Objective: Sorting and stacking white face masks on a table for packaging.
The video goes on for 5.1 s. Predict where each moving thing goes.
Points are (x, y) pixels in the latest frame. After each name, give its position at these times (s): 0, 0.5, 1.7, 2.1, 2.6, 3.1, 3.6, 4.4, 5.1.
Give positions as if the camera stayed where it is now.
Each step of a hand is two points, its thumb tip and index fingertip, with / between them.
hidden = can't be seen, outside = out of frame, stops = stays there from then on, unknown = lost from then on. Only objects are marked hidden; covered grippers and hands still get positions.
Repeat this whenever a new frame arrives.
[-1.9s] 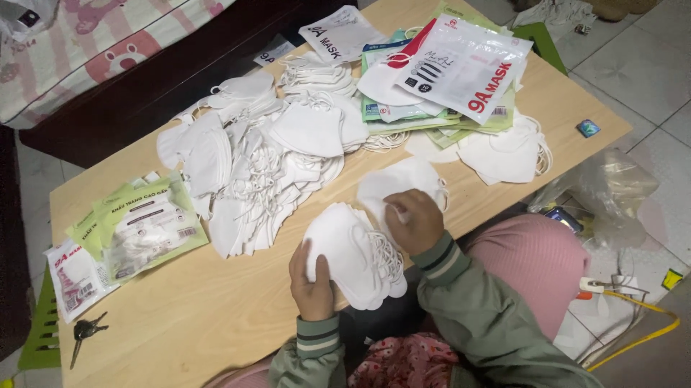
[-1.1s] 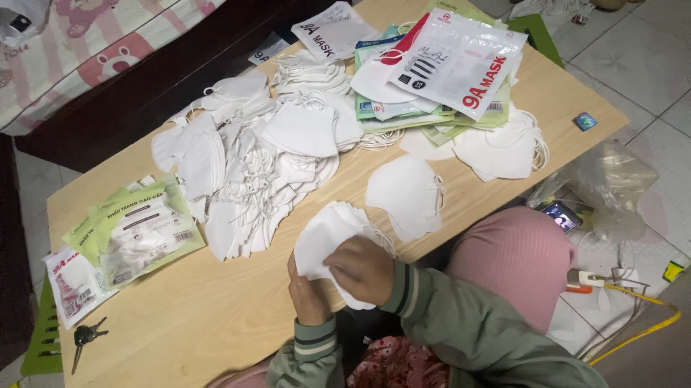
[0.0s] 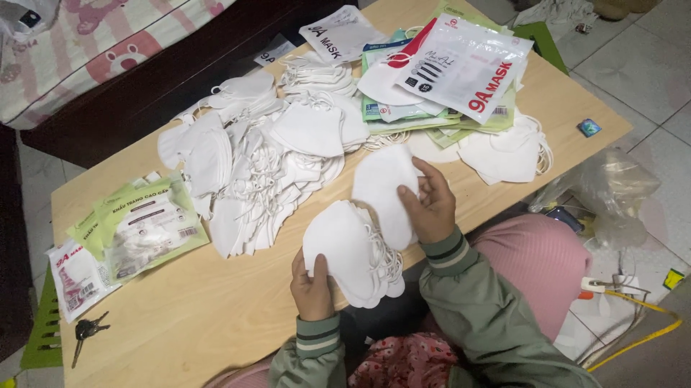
stack of white face masks: (350, 254) (344, 254) (357, 275) (351, 266) (360, 208) (349, 226) (378, 191) (378, 188) (390, 189)
stack of white face masks: (403, 191) (403, 191) (344, 230) (361, 211) (351, 230) (302, 258) (308, 248) (334, 254) (331, 257)
left hand: (321, 260)/(315, 248) (314, 260)/(314, 248) (294, 266)/(308, 242) (303, 260)/(306, 240) (293, 247)/(298, 213) (274, 264)/(274, 250) (273, 269)/(276, 260) (312, 269)/(291, 254) (313, 268)/(302, 251)
right hand: (403, 192)/(415, 160) (359, 228)/(359, 204) (371, 227)/(363, 212) (374, 210)/(377, 199) (335, 228)/(336, 217) (330, 302)/(308, 248) (356, 240)/(341, 214) (367, 223)/(371, 190) (383, 204)/(379, 200)

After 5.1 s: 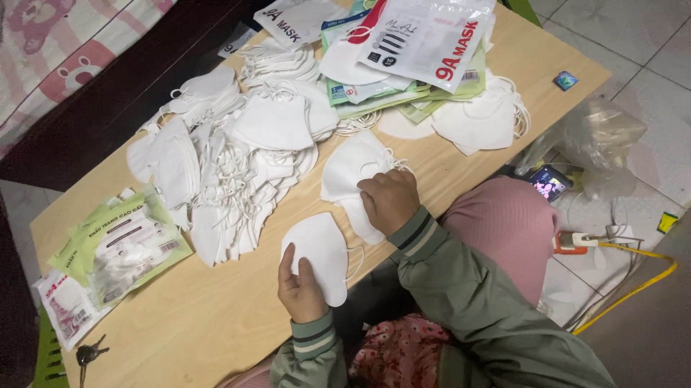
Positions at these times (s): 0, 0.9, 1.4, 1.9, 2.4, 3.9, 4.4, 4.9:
stack of white face masks: (316, 254) (312, 250) (316, 244) (322, 247) (326, 267) (315, 259) (312, 252) (316, 252)
left hand: (304, 264)/(292, 248) (295, 265)/(302, 257) (291, 258)/(291, 253) (300, 261)/(274, 244) (300, 264)/(304, 249) (283, 264)/(291, 263) (296, 260)/(295, 247) (300, 261)/(298, 249)
right hand: (366, 192)/(362, 188) (319, 273)/(323, 264) (366, 194)/(364, 189) (369, 197)/(365, 193) (335, 236)/(337, 234) (345, 216)/(341, 208) (332, 223)/(325, 205) (381, 199)/(374, 189)

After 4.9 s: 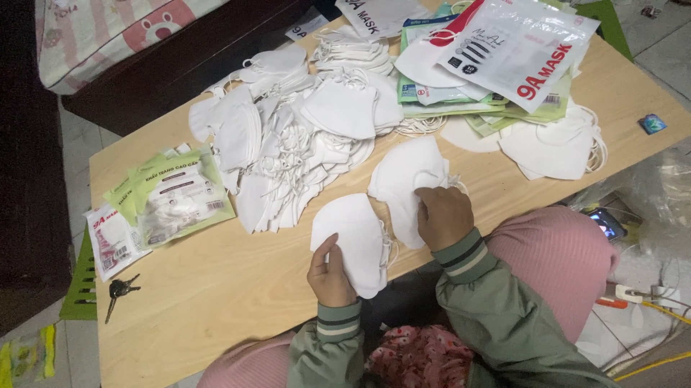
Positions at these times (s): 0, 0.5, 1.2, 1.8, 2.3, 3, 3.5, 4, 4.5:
white face mask: (412, 205) (405, 191) (405, 193) (361, 233) (355, 225) hidden hidden hidden hidden
left hand: (333, 247)/(333, 236) (335, 247)/(335, 235) (335, 246)/(335, 235) (318, 243)/(335, 235) (302, 246)/(323, 232) (335, 243)/(312, 230) (318, 246)/(335, 231) (326, 242)/(331, 234) (335, 244)/(322, 231)
right hand: (424, 204)/(418, 192) (430, 189)/(437, 177) (415, 199)/(419, 184) (385, 222)/(379, 221) (379, 224)/(385, 216) (414, 206)/(423, 173) (424, 193)/(431, 184) (410, 191)/(426, 157) (426, 185)/(423, 169)

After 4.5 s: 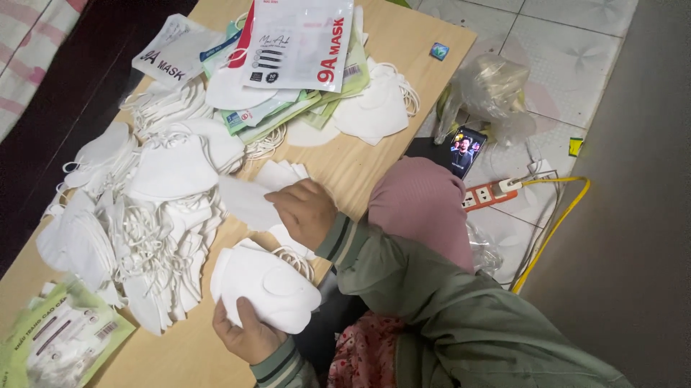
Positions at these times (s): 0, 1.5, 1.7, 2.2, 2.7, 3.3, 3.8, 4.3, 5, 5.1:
stack of white face masks: (263, 287) (277, 291) (271, 292) (269, 286) (274, 284) (276, 294) (273, 291) (267, 285) (268, 288) (267, 291)
left hand: (241, 304)/(224, 297) (255, 305)/(247, 301) (247, 301)/(208, 308) (241, 301)/(244, 289) (241, 301)/(243, 291) (223, 315)/(235, 288) (208, 339)/(232, 290) (238, 306)/(236, 296) (245, 300)/(202, 317) (246, 304)/(198, 325)
right hand: (284, 208)/(269, 197) (288, 220)/(285, 214) (282, 229)/(280, 221) (262, 285)/(260, 273) (299, 219)/(296, 209) (265, 258)/(256, 257) (269, 286)/(260, 282) (299, 245)/(288, 213) (278, 230)/(275, 226) (274, 233)/(266, 231)

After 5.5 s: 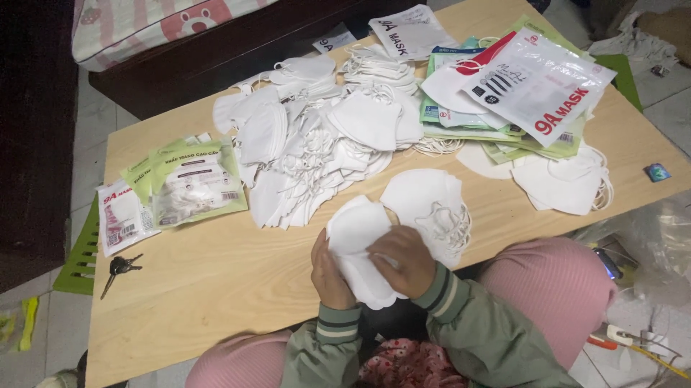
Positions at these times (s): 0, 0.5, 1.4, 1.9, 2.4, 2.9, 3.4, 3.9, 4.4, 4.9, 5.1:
left hand: (318, 247)/(336, 232) (335, 246)/(336, 242) (318, 249)/(335, 232) (338, 248)/(336, 238) stops
right hand: (374, 255)/(368, 250) (411, 234)/(416, 212) (379, 252)/(374, 250) (412, 229)/(415, 214) (413, 224)/(412, 221) (426, 215)/(440, 188) (431, 215)/(444, 191) (442, 201)/(455, 184) (415, 216)/(420, 204) (439, 200)/(448, 181) (443, 195)/(447, 188)

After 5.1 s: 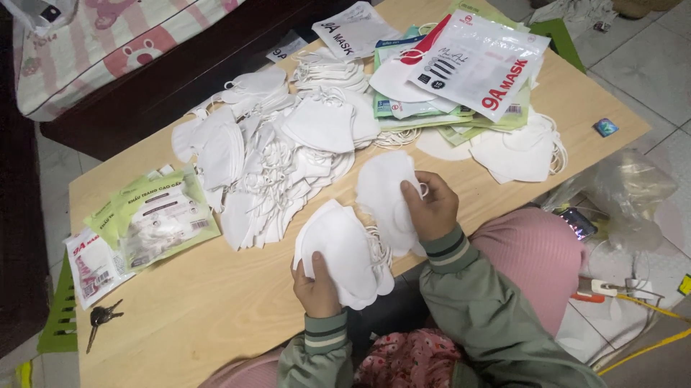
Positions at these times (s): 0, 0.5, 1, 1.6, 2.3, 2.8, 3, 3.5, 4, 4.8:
white face mask: (389, 194) (349, 242) (353, 238) hidden hidden hidden hidden hidden hidden hidden
left hand: (317, 253)/(314, 247) (323, 258)/(317, 247) (314, 259)/(315, 248) (303, 259)/(311, 242) (301, 258)/(324, 241) (308, 263)/(310, 252) (315, 254)/(314, 238) (330, 254)/(325, 244) (337, 258)/(326, 243) (330, 257)/(297, 247)
right hand: (407, 183)/(410, 176) (365, 229)/(366, 206) (376, 221)/(371, 201) (362, 222)/(365, 202) (362, 235)/(360, 221) (364, 226)/(356, 205) (359, 231)/(352, 212) (400, 193)/(404, 174) (407, 200)/(409, 166) (367, 241)/(363, 232)

